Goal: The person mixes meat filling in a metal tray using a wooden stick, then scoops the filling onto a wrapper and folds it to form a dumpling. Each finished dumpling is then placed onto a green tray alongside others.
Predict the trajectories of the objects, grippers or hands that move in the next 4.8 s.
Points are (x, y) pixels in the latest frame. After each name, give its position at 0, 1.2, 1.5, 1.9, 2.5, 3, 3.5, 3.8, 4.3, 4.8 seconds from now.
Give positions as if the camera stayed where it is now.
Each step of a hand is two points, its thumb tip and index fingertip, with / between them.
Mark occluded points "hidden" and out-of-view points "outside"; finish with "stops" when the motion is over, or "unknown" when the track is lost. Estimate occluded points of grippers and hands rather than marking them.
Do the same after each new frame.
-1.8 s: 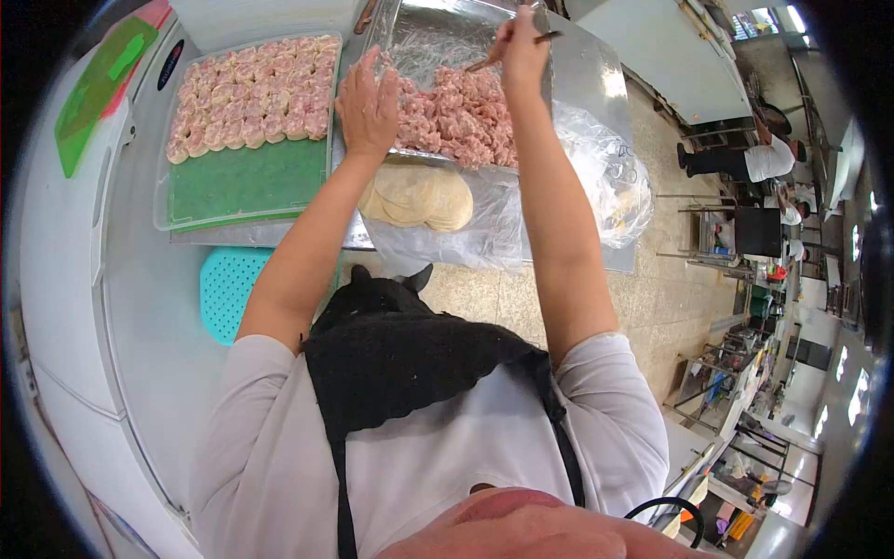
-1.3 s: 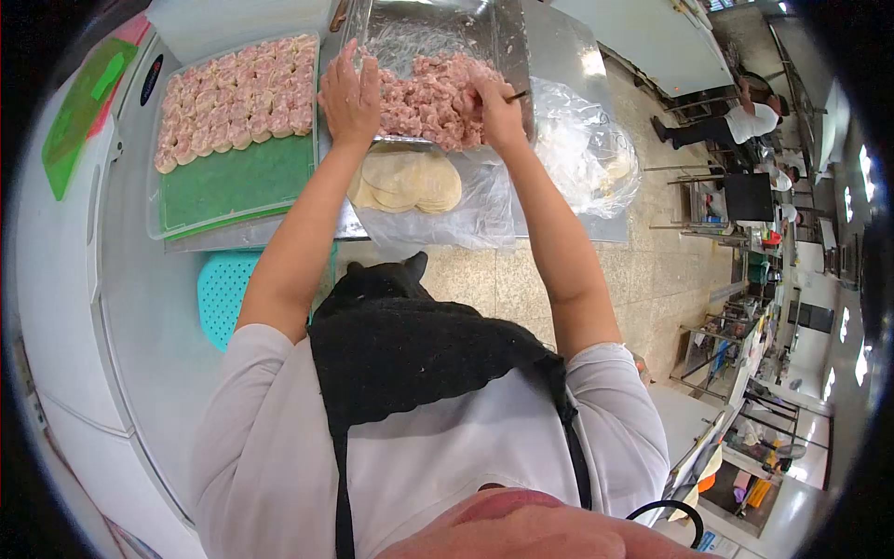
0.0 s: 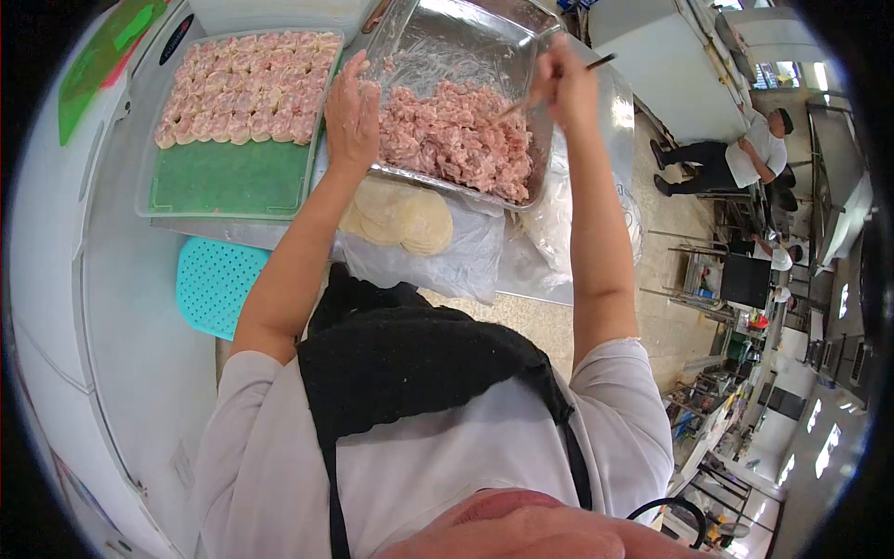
flat mixing stick: (552, 87) (524, 115) (557, 126) (528, 132) (474, 174) (529, 141) (490, 123) (478, 173) (462, 164) (510, 175)
pink minced meat filling: (454, 137) (459, 148) (458, 148) (460, 147) (449, 146) (459, 146) (451, 149) (434, 144) (428, 144) (445, 144)
left hand: (376, 83)/(361, 51) (403, 97)/(370, 65) (387, 101)/(369, 71) (399, 104)/(380, 70) (393, 106)/(372, 68) (395, 103)/(376, 67) (370, 109)/(363, 69) (356, 110)/(354, 70) (357, 109)/(352, 72) (364, 112)/(360, 72)
right hand: (546, 36)/(541, 71) (530, 116)/(533, 116) (572, 120)/(570, 116) (528, 132)/(530, 135) (486, 172)/(485, 172) (529, 138)/(535, 146) (492, 126)/(503, 129) (479, 178)/(487, 179) (468, 169)/(472, 172) (510, 177)/(515, 178)

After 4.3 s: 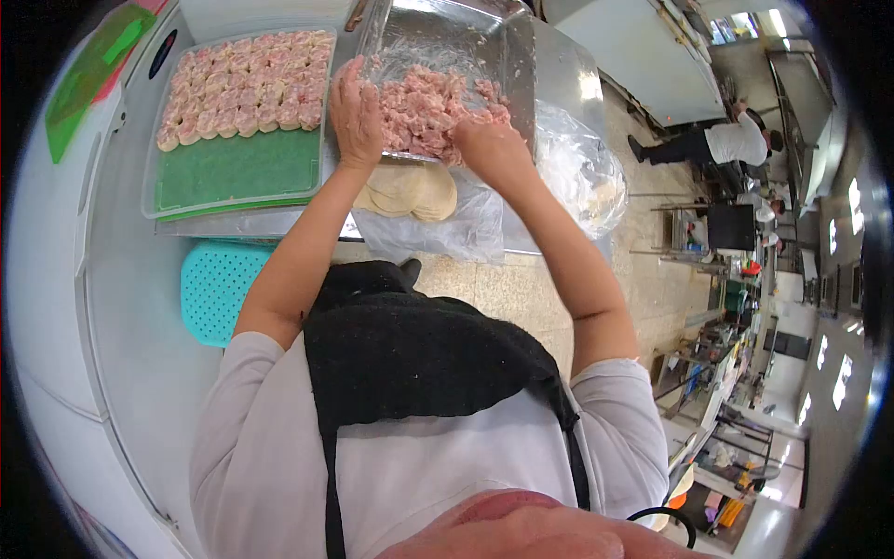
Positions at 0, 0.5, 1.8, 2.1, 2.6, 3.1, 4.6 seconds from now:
flat mixing stick: (461, 130) (504, 136) (476, 131) (501, 113) (500, 108) (477, 153) (438, 101)
pink minced meat filling: (430, 115) (443, 116) (441, 111) (443, 111) (446, 114) (441, 114) (447, 100)
left hand: (372, 83)/(361, 54) (378, 84)/(367, 54) (386, 72)/(365, 49) (383, 72)/(362, 46) (387, 75)/(369, 48) (362, 75)/(353, 49) (377, 75)/(361, 50)
right hand: (467, 134)/(471, 137) (504, 137)/(508, 139) (480, 135)/(491, 139) (508, 120)/(519, 121) (508, 105)/(520, 111) (477, 153)/(481, 156) (444, 109)/(446, 108)

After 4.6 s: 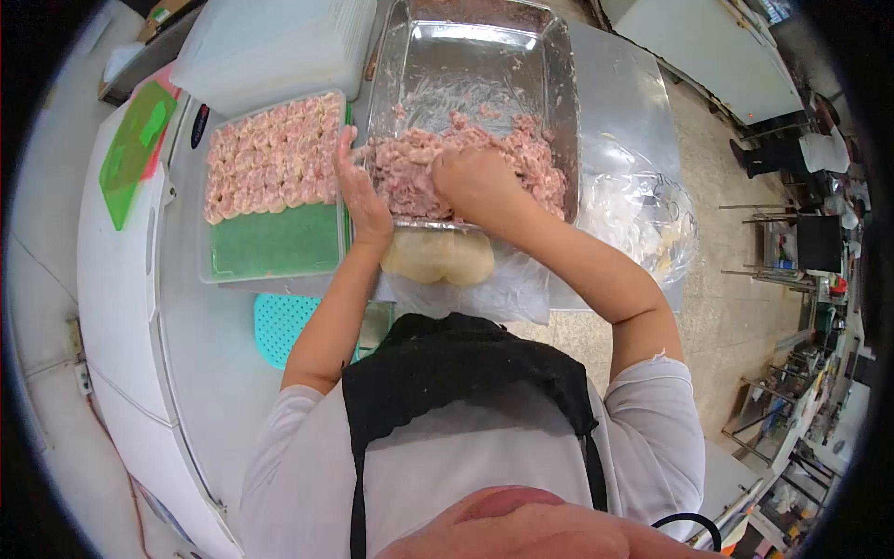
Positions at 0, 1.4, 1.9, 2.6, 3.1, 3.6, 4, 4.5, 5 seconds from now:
flat mixing stick: (444, 168) (508, 177) (455, 182) (519, 194) (524, 179) (460, 201) (520, 200) (518, 174) (538, 145)
pink minced meat filling: (454, 165) (455, 183) (454, 175) (457, 176) (462, 173) (455, 176) (464, 173) (463, 178) (475, 175)
left hand: (358, 163)/(349, 127) (373, 160)/(358, 125) (367, 167)/(356, 126) (375, 159)/(360, 125) (378, 161)/(363, 126) (374, 162)/(356, 128) (382, 157)/(365, 125) (387, 149)/(367, 123) (386, 149)/(362, 124)
right hand: (451, 177)/(455, 174) (529, 176)/(533, 180) (478, 192)/(481, 187) (533, 188)/(539, 193) (526, 177)/(528, 176) (468, 208)/(470, 207) (527, 196)/(531, 199) (525, 171)/(527, 174) (545, 151)/(546, 153)

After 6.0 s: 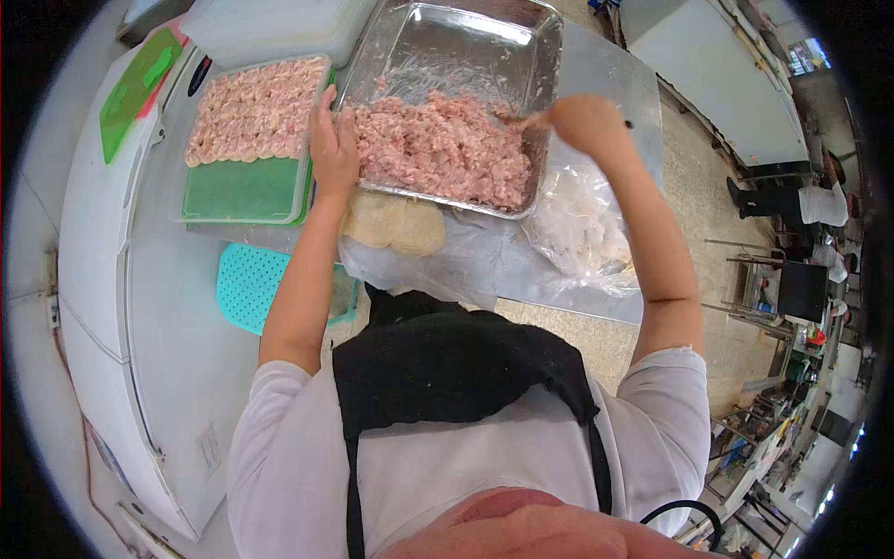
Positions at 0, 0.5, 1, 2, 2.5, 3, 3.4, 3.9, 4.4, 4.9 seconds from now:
flat mixing stick: (545, 119) (488, 97) (457, 94) (453, 117) (506, 156) (463, 177) (527, 116) (531, 119) (480, 132) (543, 105)
pink minced meat filling: (441, 148) (427, 148) (426, 146) (417, 149) (427, 144) (429, 145) (440, 150) (445, 155) (429, 153) (440, 153)
left hand: (350, 107)/(332, 86) (333, 114)/(326, 87) (316, 118)/(313, 84) (331, 113)/(322, 86) (359, 110)/(352, 83) (359, 110)/(355, 83) (357, 112)/(351, 82) stops
right hand: (558, 115)/(566, 118) (496, 90)/(510, 95) (455, 101)/(470, 102) (461, 121)/(468, 119) (523, 162)/(528, 168) (464, 187)/(470, 185) (532, 128)/(543, 132) (545, 122)/(548, 126) (488, 133)/(489, 132) (545, 112)/(548, 116)

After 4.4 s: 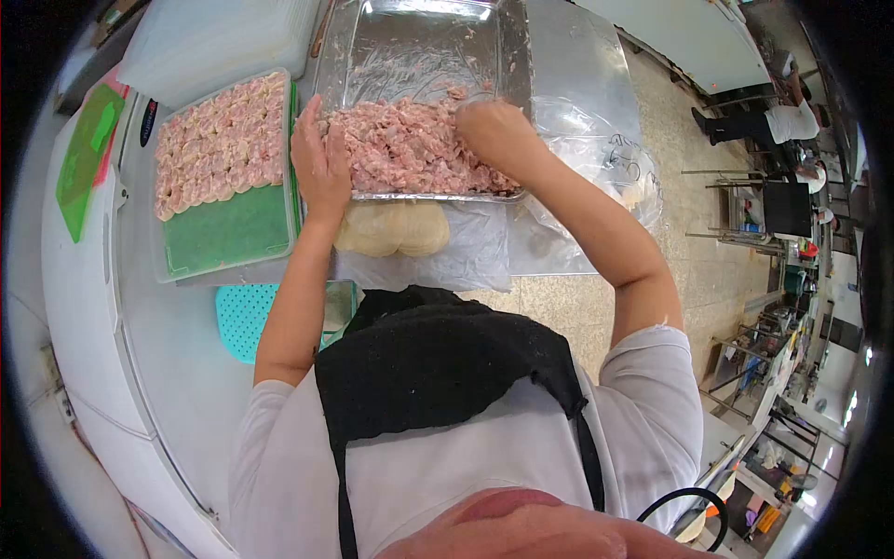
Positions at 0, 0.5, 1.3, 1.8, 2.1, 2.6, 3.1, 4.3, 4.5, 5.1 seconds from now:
flat mixing stick: (464, 119) (523, 82) (528, 45) (522, 172) (510, 170) (535, 165) (513, 148) (531, 178) (451, 192) (415, 175)
pink minced meat filling: (416, 150) (427, 147) (426, 147) (424, 149) (422, 150) (423, 149) (427, 146) (410, 147) (396, 147) (401, 142)
left hand: (339, 121)/(318, 95) (338, 122)/(316, 97) (340, 124)/(317, 97) (342, 126)/(322, 96) (341, 128)/(318, 99) (339, 125)/(314, 97) (337, 121)/(307, 97) (290, 141)/(289, 103) stops
right hand: (473, 119)/(473, 117) (527, 88)/(530, 92) (533, 49)/(540, 53) (533, 179)/(535, 183) (525, 172)/(528, 174) (531, 169)/(539, 163) (507, 157)/(507, 146) (558, 177)/(560, 176) (464, 196)/(468, 194) (413, 160)/(426, 159)

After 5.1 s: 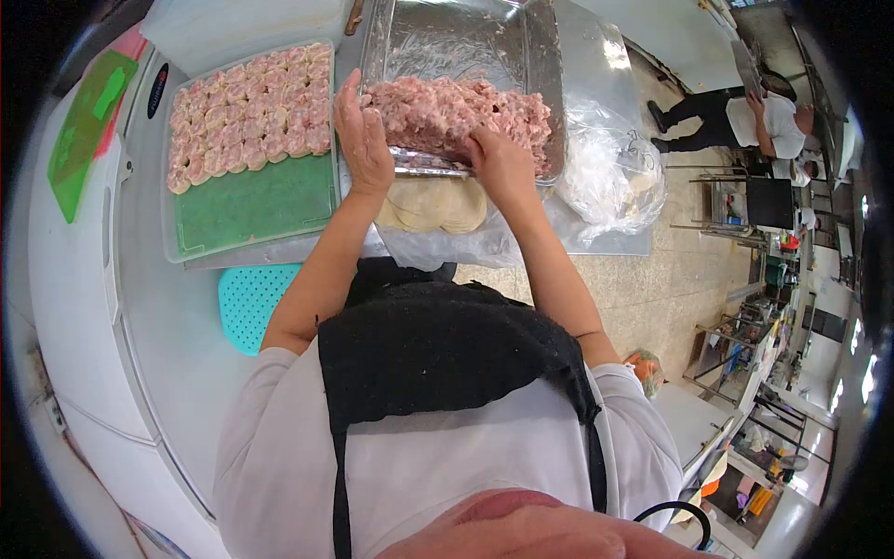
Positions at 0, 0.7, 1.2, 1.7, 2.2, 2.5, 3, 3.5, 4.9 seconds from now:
flat mixing stick: (468, 152) (499, 128) (495, 103) (576, 97) (540, 115) (530, 96) (480, 56) (540, 85) (531, 87)
left hand: (372, 106)/(358, 70) (354, 109)/(344, 71) (380, 101)/(355, 70) (396, 95)/(374, 67) (400, 96)/(366, 68) (399, 96)/(360, 68) (401, 96)/(360, 69) (393, 98)/(366, 68) (400, 97)/(371, 68)
right hand: (468, 138)/(478, 138) (518, 128)/(513, 126) (513, 101)/(513, 101) (590, 87)/(601, 82) (543, 120)/(539, 111) (531, 101)/(529, 92) (482, 57)/(488, 59) (551, 84)/(564, 83) (538, 84)/(550, 93)

